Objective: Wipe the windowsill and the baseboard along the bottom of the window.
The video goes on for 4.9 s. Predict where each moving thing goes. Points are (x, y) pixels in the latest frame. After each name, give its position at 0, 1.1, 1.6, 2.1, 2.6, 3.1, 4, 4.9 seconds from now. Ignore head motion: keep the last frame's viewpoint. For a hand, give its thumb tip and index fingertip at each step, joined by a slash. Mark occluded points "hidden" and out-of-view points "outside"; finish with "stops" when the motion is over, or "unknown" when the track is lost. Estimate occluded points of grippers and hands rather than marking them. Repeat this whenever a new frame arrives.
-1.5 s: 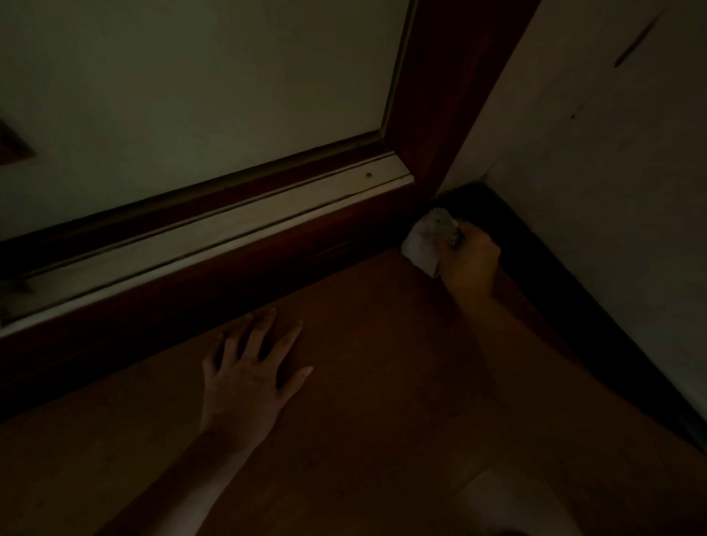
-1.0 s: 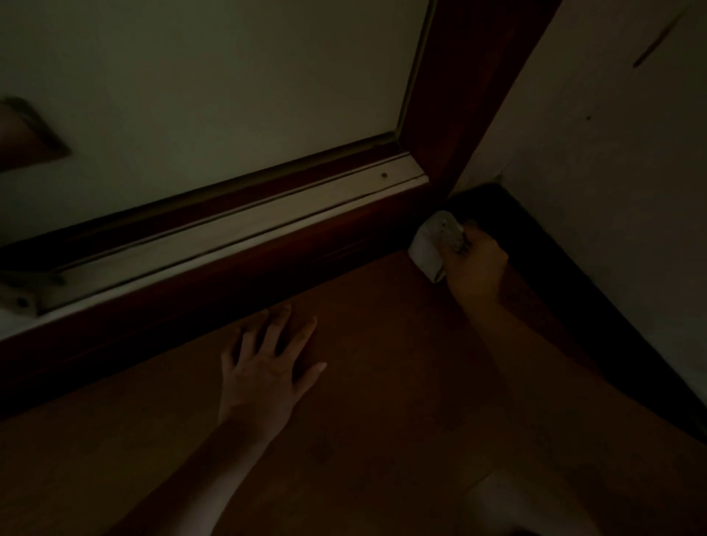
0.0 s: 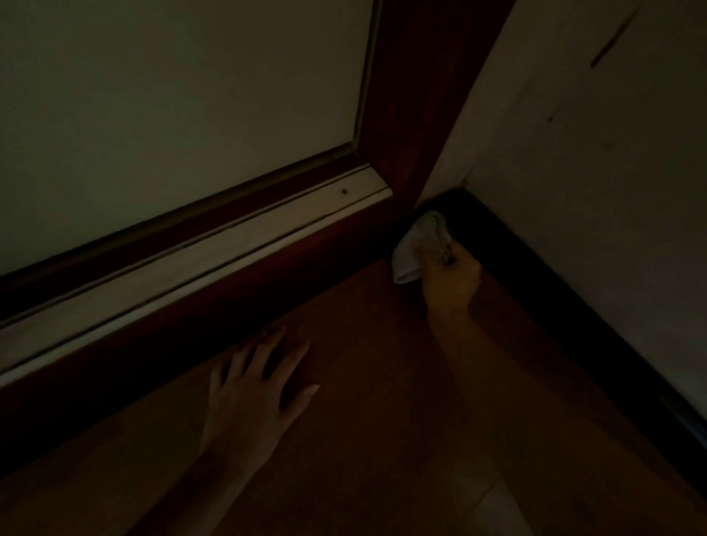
folded light gray cloth: (420, 245) (468, 243) (471, 247) (511, 287) (511, 284) (481, 254) (560, 336) (504, 278)
left hand: (314, 385)/(300, 348) (368, 362)/(383, 329) (367, 363)/(384, 329) (366, 361)/(383, 329) (366, 362)/(383, 330) stops
right hand: (419, 244)/(422, 249) (478, 242)/(472, 257) (483, 248)/(480, 260) (522, 288)/(515, 306) (521, 284)/(520, 301) (492, 257)/(488, 272) (573, 340)/(568, 353) (515, 282)/(512, 303)

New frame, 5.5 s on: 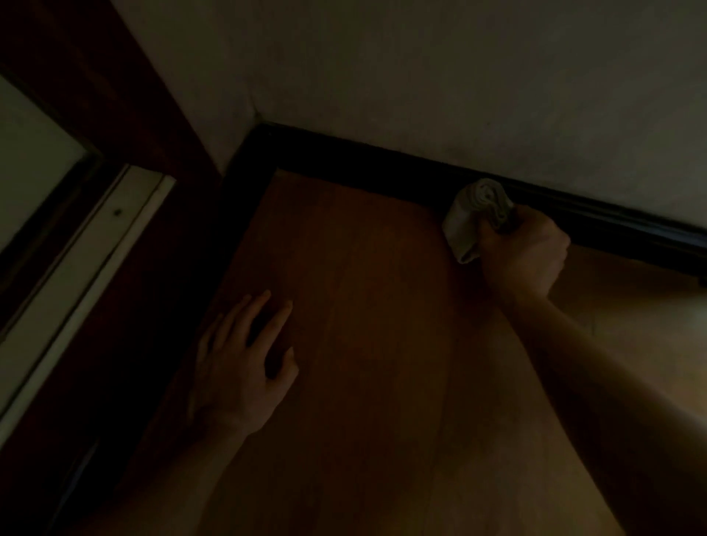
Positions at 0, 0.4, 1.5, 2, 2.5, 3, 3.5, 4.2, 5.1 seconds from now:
folded light gray cloth: (475, 217) (460, 212) (461, 214) (416, 199) (520, 227) (517, 224) (489, 216) (538, 233) (503, 224)
left hand: (292, 353)/(285, 306) (336, 340)/(321, 299) (336, 341)/(321, 299) (335, 342)/(320, 300) (335, 340)/(320, 300) (382, 330)/(369, 290) stops
right hand: (489, 213)/(497, 237) (474, 207)/(484, 229) (476, 210)/(485, 225) (425, 197)/(440, 215) (537, 224)/(542, 241) (529, 222)/(542, 241) (502, 212)/(515, 234) (557, 229)/(559, 241) (515, 222)/(520, 243)

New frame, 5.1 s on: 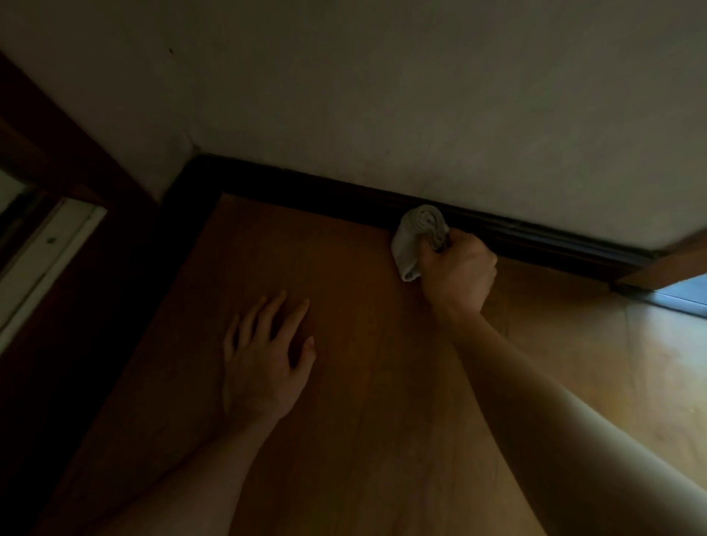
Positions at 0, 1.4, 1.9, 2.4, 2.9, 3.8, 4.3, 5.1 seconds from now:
folded light gray cloth: (418, 240) (516, 264) (458, 249) (416, 240) (493, 255) (547, 271) (479, 253) (563, 276)
left hand: (312, 339)/(302, 304) (408, 345)/(383, 304) (407, 348)/(387, 301) (403, 346)/(382, 308) (412, 343)/(386, 299) (416, 344)/(388, 299) (413, 344)/(389, 297) (443, 349)/(415, 298)
right hand: (427, 238)/(434, 257) (531, 264)/(533, 277) (470, 247)/(476, 258) (429, 237)/(434, 247) (501, 248)/(511, 260) (560, 271)/(570, 272) (489, 252)/(497, 261) (583, 273)/(589, 275)

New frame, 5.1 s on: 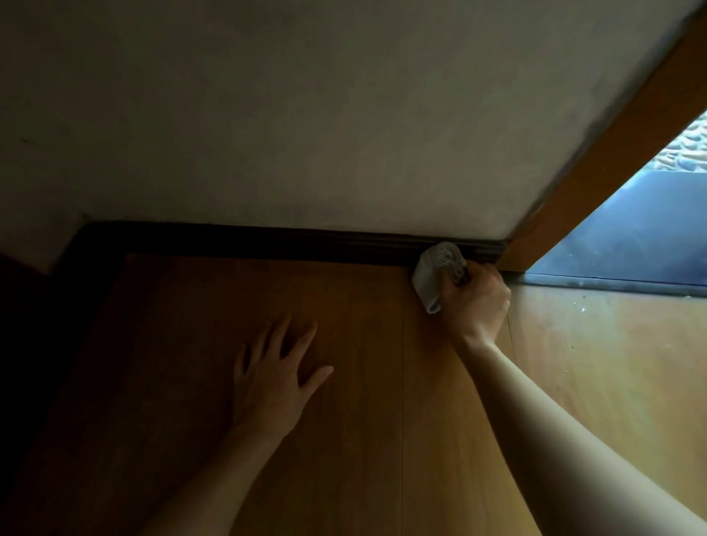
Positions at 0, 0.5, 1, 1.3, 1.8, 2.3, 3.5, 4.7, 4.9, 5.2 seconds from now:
folded light gray cloth: (436, 275) (431, 273) (382, 269) (449, 276) (492, 279) (471, 277) (486, 279) (374, 266) (308, 148) hidden
left hand: (333, 362)/(312, 319) (331, 364)/(313, 319) (334, 364)/(313, 322) (334, 367)/(312, 320) (344, 365)/(318, 317) (344, 364)/(320, 316) (342, 363)/(319, 317) (270, 326)/(249, 291) (144, 274)/(128, 215) unknown
right hand: (448, 270)/(458, 270) (439, 268)/(448, 268) (389, 264)/(398, 269) (461, 269)/(470, 268) (504, 270)/(512, 276) (482, 269)/(494, 271) (499, 275)/(510, 281) (382, 253)/(382, 253) (322, 98)/(323, 139) unknown

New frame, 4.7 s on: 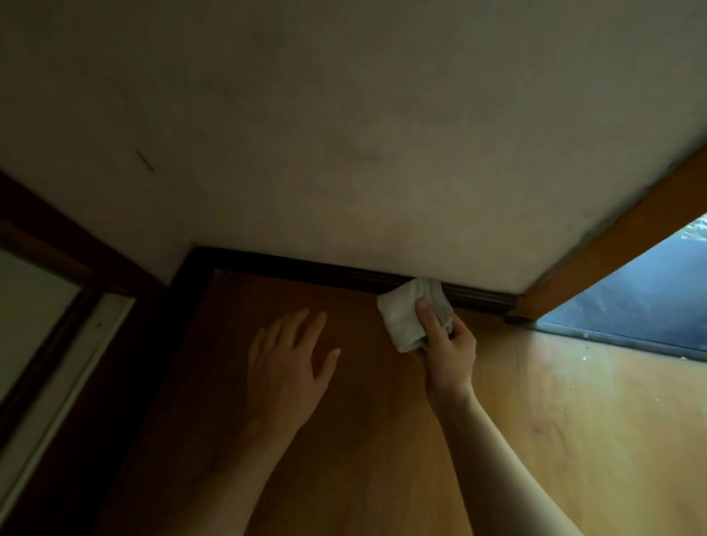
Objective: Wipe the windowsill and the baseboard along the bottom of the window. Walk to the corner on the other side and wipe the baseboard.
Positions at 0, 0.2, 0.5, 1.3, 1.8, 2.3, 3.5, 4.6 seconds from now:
folded light gray cloth: (413, 314) (395, 278) hidden hidden hidden hidden hidden hidden
left hand: (334, 349)/(318, 320) (295, 328)/(275, 285) unknown
right hand: (420, 307)/(420, 304) (406, 259)/(401, 268) unknown

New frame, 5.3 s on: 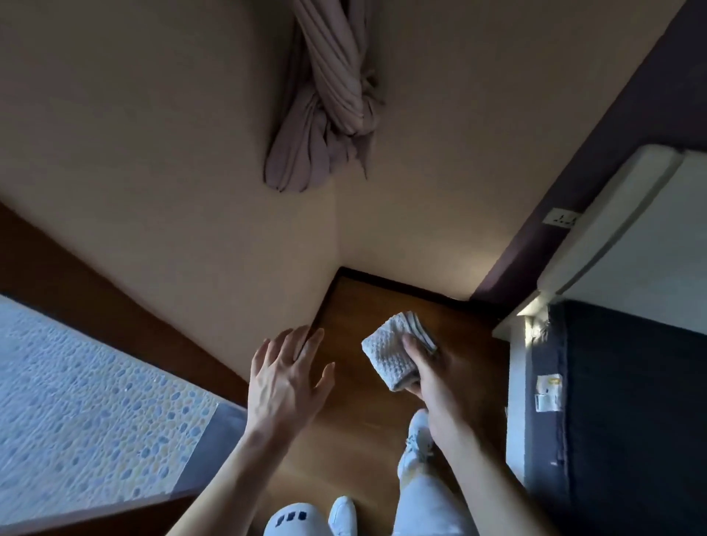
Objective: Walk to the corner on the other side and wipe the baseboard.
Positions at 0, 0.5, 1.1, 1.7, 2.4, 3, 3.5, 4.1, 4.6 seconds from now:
folded light gray cloth: (398, 349) (376, 230) (327, 281) (311, 358) (295, 398) (292, 399) (290, 405) (299, 382) (302, 375)
left hand: (327, 365)/(316, 336) (331, 273)/(309, 264) (316, 350)/(288, 348) (315, 394)/(298, 399) (322, 410)/(303, 414) stops
right hand: (404, 338)/(406, 342) (373, 220)/(376, 217) (324, 270)/(320, 274) (306, 355)/(305, 352) (294, 397)/(293, 393) (291, 399)/(288, 392) (288, 403)/(287, 397) (298, 380)/(299, 377) (301, 374)/(303, 370)

